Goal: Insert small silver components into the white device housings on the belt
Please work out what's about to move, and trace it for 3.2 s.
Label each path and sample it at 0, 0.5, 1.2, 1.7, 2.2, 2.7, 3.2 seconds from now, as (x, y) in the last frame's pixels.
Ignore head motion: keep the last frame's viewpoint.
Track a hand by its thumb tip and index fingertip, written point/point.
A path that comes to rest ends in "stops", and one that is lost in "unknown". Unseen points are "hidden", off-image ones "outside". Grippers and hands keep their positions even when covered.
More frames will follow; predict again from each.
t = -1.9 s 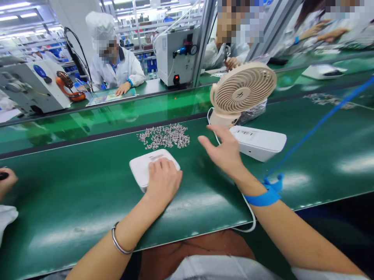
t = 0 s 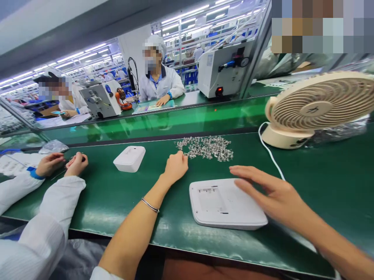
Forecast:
white wedge-shaped device housing: (227, 204) (219, 205) (215, 209) (213, 203) (214, 176) (216, 175) (216, 173)
small silver component: hidden (204, 161) hidden hidden hidden (227, 170) (226, 170)
left hand: (184, 154)/(185, 159) (203, 155)/(202, 160) (225, 185)/(229, 172) (224, 196)/(220, 176) (202, 163)/(187, 161) (222, 182)/(214, 168) (236, 196)/(224, 172)
right hand: (234, 181)/(227, 173) (205, 165)/(203, 166) (235, 179)/(216, 181) unknown

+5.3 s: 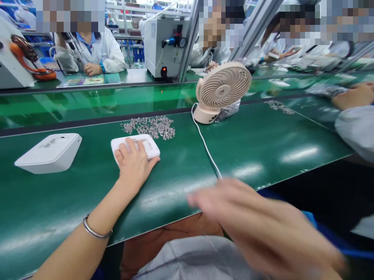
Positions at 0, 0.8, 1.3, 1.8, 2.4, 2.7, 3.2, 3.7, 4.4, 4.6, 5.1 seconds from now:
white wedge-shaped device housing: (136, 149) (15, 148) stops
left hand: (155, 157)/(138, 144) (189, 184)/(187, 158) (177, 171)/(169, 163) (158, 152)/(161, 153) (121, 131)/(106, 124) (144, 142)/(138, 127) unknown
right hand: (218, 215)/(188, 205) (160, 178)/(149, 162) (148, 166)/(140, 158) (138, 171)/(133, 172) (134, 171)/(130, 153) (139, 164)/(136, 143) (142, 173)/(129, 152) (151, 156)/(151, 134) (163, 131)/(167, 122) (160, 135)/(160, 124) (151, 141)/(148, 134)

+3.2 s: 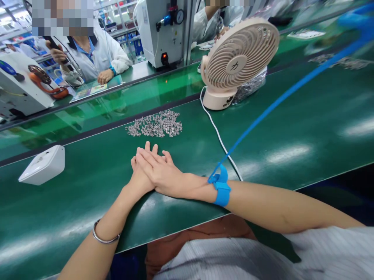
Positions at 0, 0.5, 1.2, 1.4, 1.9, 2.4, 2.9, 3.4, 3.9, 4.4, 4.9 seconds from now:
right hand: (151, 176)/(134, 157) (158, 158)/(155, 134) (167, 128)/(172, 118) (165, 133)/(164, 122) (157, 141)/(152, 135) (152, 139)/(147, 130) (156, 136)/(153, 127) (157, 136)/(151, 128) (145, 130)/(142, 132) (147, 128)/(144, 133) (162, 118)/(157, 120)

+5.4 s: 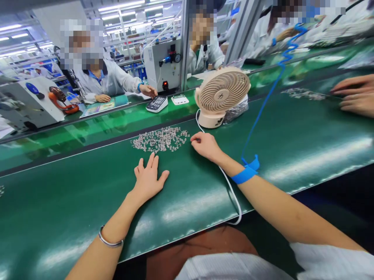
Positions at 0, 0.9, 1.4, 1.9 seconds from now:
left hand: (166, 171)/(157, 157) (161, 168)/(157, 156) (157, 169)/(153, 151) unknown
right hand: (195, 142)/(189, 143) (189, 134)/(185, 129) (182, 137)/(183, 136) (181, 138)/(183, 135)

